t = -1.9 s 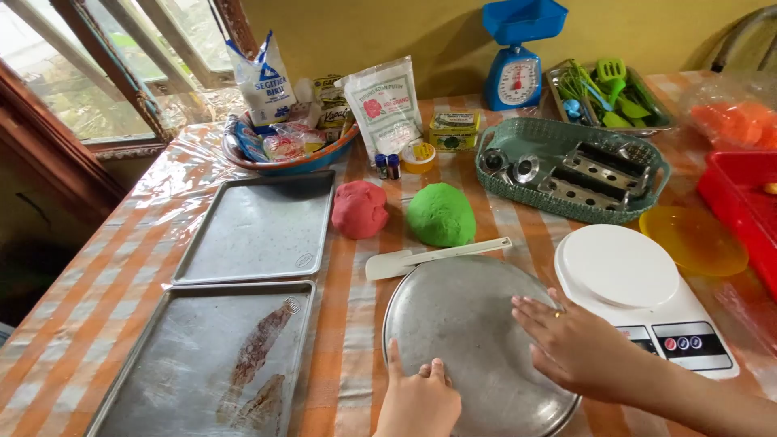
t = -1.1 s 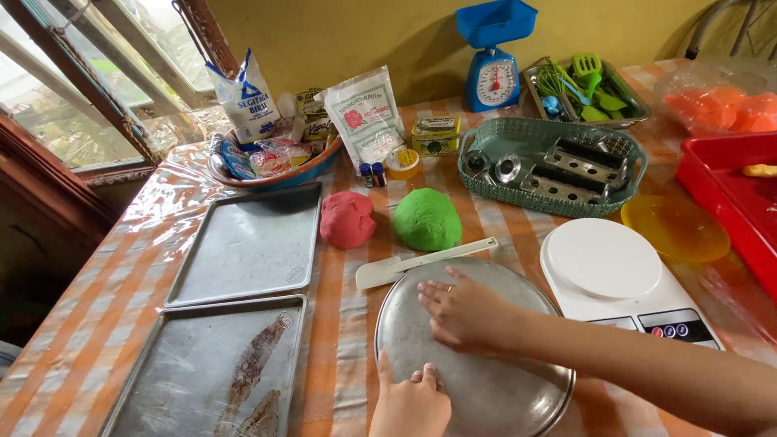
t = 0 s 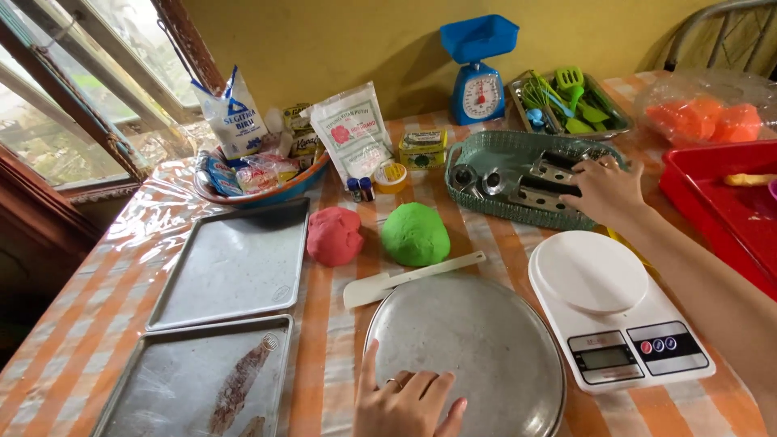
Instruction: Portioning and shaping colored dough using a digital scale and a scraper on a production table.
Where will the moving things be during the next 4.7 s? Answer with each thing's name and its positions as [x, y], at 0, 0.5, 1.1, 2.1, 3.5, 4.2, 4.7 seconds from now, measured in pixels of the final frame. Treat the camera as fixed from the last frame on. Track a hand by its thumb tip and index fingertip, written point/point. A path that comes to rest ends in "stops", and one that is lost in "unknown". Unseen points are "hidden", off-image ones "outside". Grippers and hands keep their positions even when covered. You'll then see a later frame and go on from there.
metal star cookie cutter with black handle: [549, 194] [532, 176] [519, 418] [544, 190] [547, 198] stops
metal flower cookie cutter with black handle: [559, 165] [559, 165] [559, 165] [559, 165] [522, 416] [446, 317] [444, 318]
left hand: [459, 393]/[446, 378] [464, 396]/[458, 375] [472, 422]/[471, 413] [429, 371]/[435, 352] [479, 436]/[476, 374] [423, 349]/[429, 331] [441, 374]/[428, 343]
right hand: [562, 198]/[567, 184] [547, 207]/[548, 219] [515, 365]/[530, 409] [560, 181]/[558, 182] [514, 380]/[505, 401] [645, 214]/[619, 200] [665, 239]/[646, 210]

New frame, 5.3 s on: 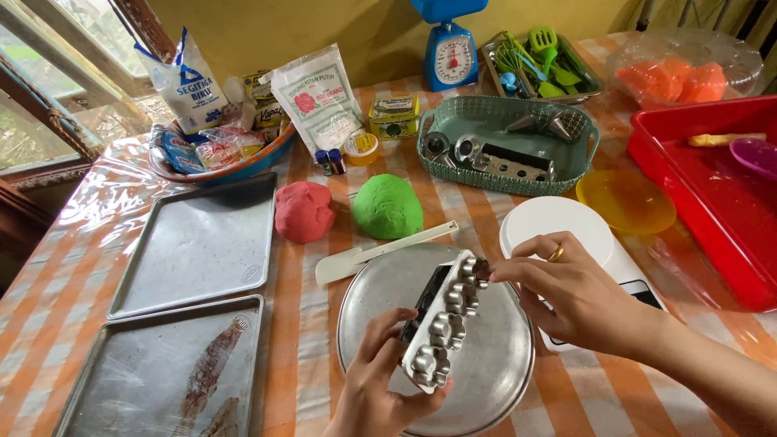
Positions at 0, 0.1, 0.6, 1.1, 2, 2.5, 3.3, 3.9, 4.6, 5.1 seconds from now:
metal flower cookie cutter with black handle: [444, 319] [445, 322] [438, 327] [451, 330] [442, 326] [413, 307] [427, 317] [436, 327] [442, 390] [450, 357]
left hand: [448, 377]/[426, 342] [449, 377]/[423, 356] [431, 371]/[428, 352] [454, 391]/[406, 378] [443, 386]/[414, 377] [409, 344]/[395, 316] [426, 355]/[407, 314] [433, 363]/[420, 327] [417, 343]/[408, 377] [439, 388]/[418, 361]
right hand: [522, 287]/[497, 281] [526, 296]/[497, 289] [508, 300]/[485, 301] [512, 318]/[486, 253] [495, 338]/[488, 277] [629, 198]/[602, 166] [532, 293]/[487, 283] [508, 346]/[471, 317] outside/[485, 429] [510, 379]/[476, 316]

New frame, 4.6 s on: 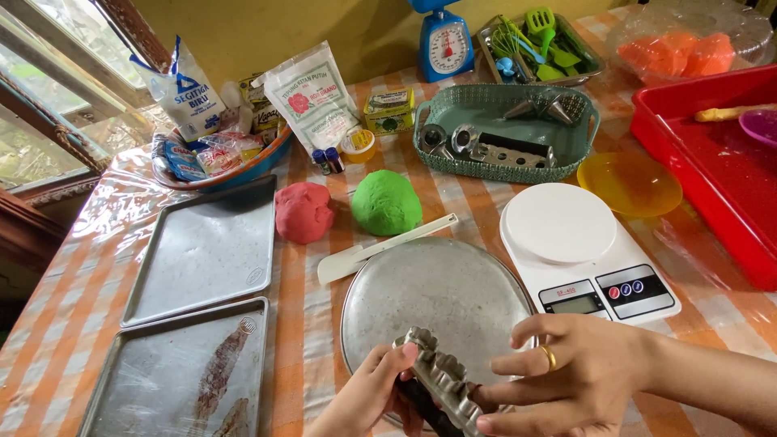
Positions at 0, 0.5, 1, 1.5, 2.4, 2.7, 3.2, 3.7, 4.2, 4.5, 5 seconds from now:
metal flower cookie cutter with black handle: [442, 384] [447, 351] [414, 310] [415, 307] [441, 347] [452, 401] [434, 332] [427, 325] [404, 309] [414, 315] [416, 318]
left hand: [416, 337]/[409, 371] [438, 381]/[416, 356] [425, 361]/[392, 353] [421, 354]/[398, 328] [432, 362]/[435, 355] [423, 356]/[425, 369] [437, 374]/[406, 352] [440, 388]/[394, 368] [417, 361]/[382, 345] [425, 364]/[382, 353] [432, 368]/[386, 355]
right hand: outside/[481, 422] [505, 371]/[469, 309] [605, 170]/[615, 149] [589, 170]/[579, 135] [503, 387]/[464, 364] outside/[461, 417] [524, 396]/[458, 314] [518, 361]/[452, 311] [612, 162]/[612, 130] [610, 166]/[617, 159] [616, 166]/[605, 153]

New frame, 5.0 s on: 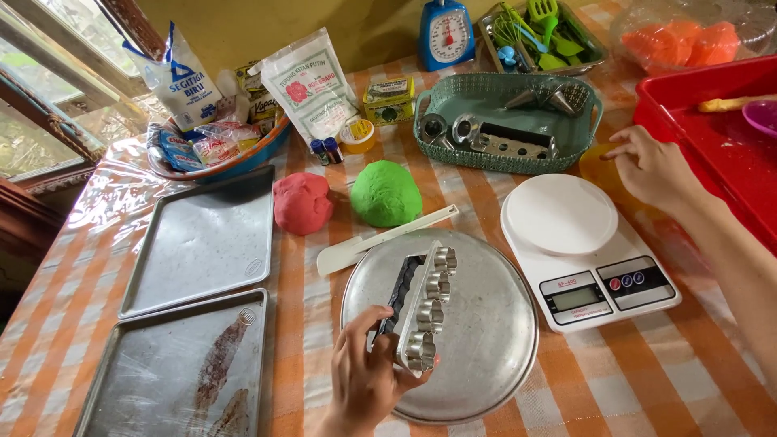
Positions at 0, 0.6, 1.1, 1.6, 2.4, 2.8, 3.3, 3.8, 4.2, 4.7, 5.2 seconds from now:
metal flower cookie cutter with black handle: [421, 307] [417, 302] [441, 311] [424, 297] [471, 404] [475, 403] [455, 344] [437, 328] [442, 331] [422, 314] [437, 328]
left hand: [437, 357]/[391, 344] [427, 347]/[394, 332] [455, 356]/[412, 338] [440, 373]/[404, 352] [440, 368]/[444, 399] [451, 375]/[437, 399] [464, 391]/[422, 358] [446, 374]/[402, 385] [425, 362]/[402, 387] [433, 365]/[397, 355] [438, 380]/[400, 360]
right hand: [623, 155]/[612, 143] [603, 151]/[592, 137] [496, 361]/[463, 354] [548, 367]/[459, 307] outside/[464, 385] outside/[469, 390] [586, 388]/[527, 334] [530, 410]/[491, 359] [525, 422]/[501, 372] [525, 377]/[505, 325] [518, 359]/[497, 313]

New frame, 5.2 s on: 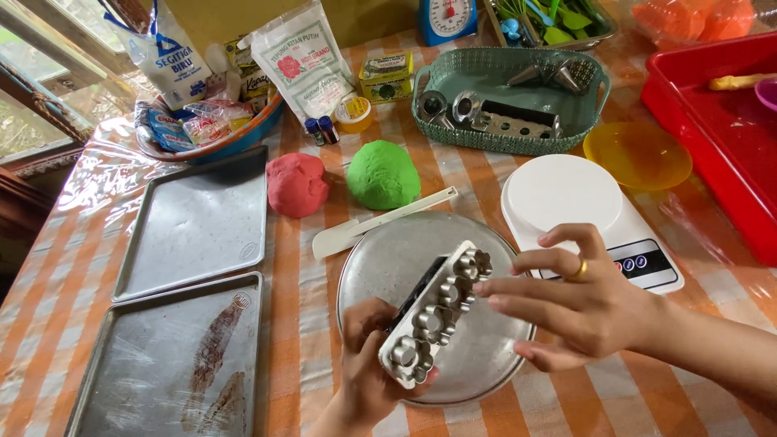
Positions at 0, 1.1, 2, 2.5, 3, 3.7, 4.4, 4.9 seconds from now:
metal flower cookie cutter with black handle: [433, 314] [426, 307] [433, 326] [422, 314] [433, 321] [417, 295] [299, 343] [304, 342]
left hand: [434, 367]/[395, 347] [425, 357]/[397, 332] [418, 377]/[386, 337] [411, 368]/[390, 334] [399, 346]/[389, 371] [378, 324]/[393, 305] [318, 385]/[294, 392] [292, 401]/[279, 380]
right hand: [516, 348]/[495, 301] [526, 306]/[496, 268] [498, 380]/[476, 329] [508, 331]/[486, 283] [551, 282]/[493, 236] [515, 341]/[487, 290] [544, 222]/[552, 223] [495, 243]/[496, 232]

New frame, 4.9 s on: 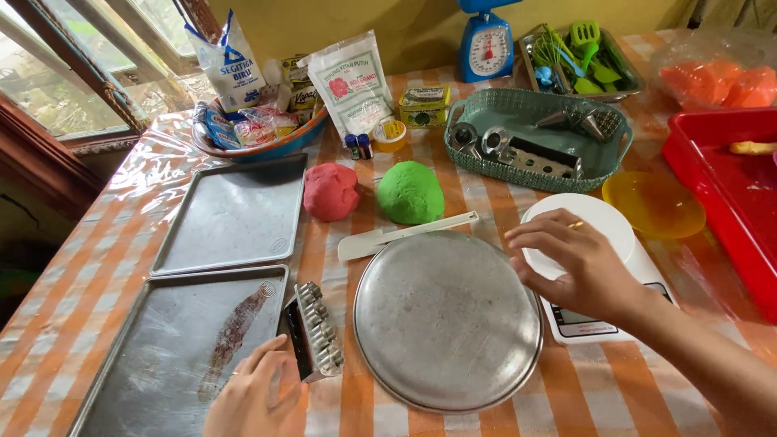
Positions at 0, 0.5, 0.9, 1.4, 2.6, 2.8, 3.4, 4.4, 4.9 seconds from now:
round metal pan: [448, 320] [450, 324] [456, 344] stops
white plastic spatula: [404, 233] [404, 233] [404, 233] [410, 248] [432, 132] [418, 144] [441, 144] [464, 155] [507, 164]
left hand: [300, 389]/[291, 367] [375, 278]/[378, 270] [351, 267]/[359, 260] [336, 212]/[355, 206] [379, 193]/[390, 187] [382, 194]/[389, 191] [399, 208]/[400, 187] [391, 233]/[398, 186] [396, 236]/[396, 185]
right hand: [510, 261]/[512, 250] [463, 252]/[471, 237] [416, 273]/[420, 252] [379, 261]/[379, 243] [397, 176]/[413, 177] [402, 180]/[412, 190] [410, 184]/[412, 193] [434, 198]/[432, 208] [459, 205]/[474, 206]

